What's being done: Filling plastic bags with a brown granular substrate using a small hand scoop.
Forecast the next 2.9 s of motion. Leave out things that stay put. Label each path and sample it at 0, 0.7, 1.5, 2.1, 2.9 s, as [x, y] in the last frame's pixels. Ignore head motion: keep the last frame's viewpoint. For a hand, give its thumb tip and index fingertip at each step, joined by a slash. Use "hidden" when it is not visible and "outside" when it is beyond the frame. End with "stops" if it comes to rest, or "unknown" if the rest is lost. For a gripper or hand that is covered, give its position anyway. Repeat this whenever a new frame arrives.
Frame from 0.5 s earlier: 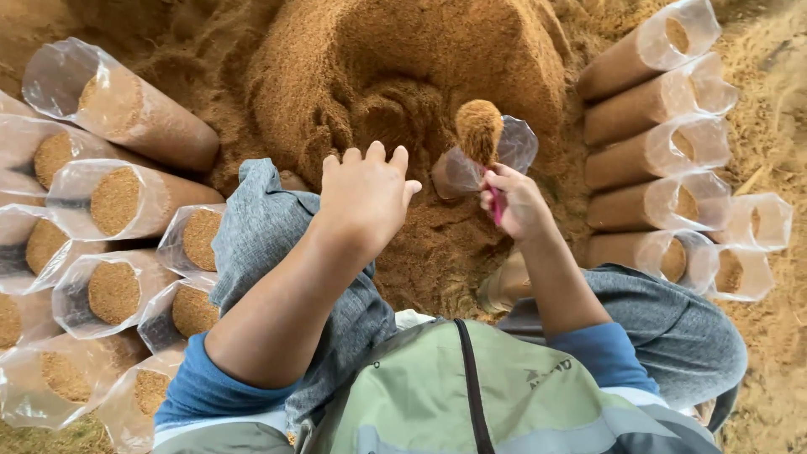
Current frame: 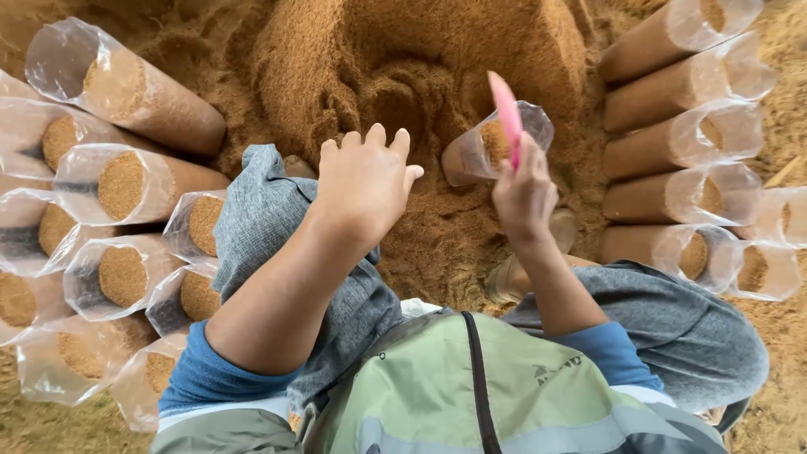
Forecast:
small pink hand scoop: [508, 117] [414, 188] [423, 126] [505, 157] [414, 225]
left hand: [411, 170]/[395, 137] [386, 181]/[370, 138] [400, 174]/[384, 144] [414, 162]/[395, 137] [375, 181]/[357, 141]
right hand: [506, 160]/[519, 134] [413, 172]/[411, 171] [425, 148]/[423, 143] [506, 180]/[510, 176] [426, 241]/[422, 244]

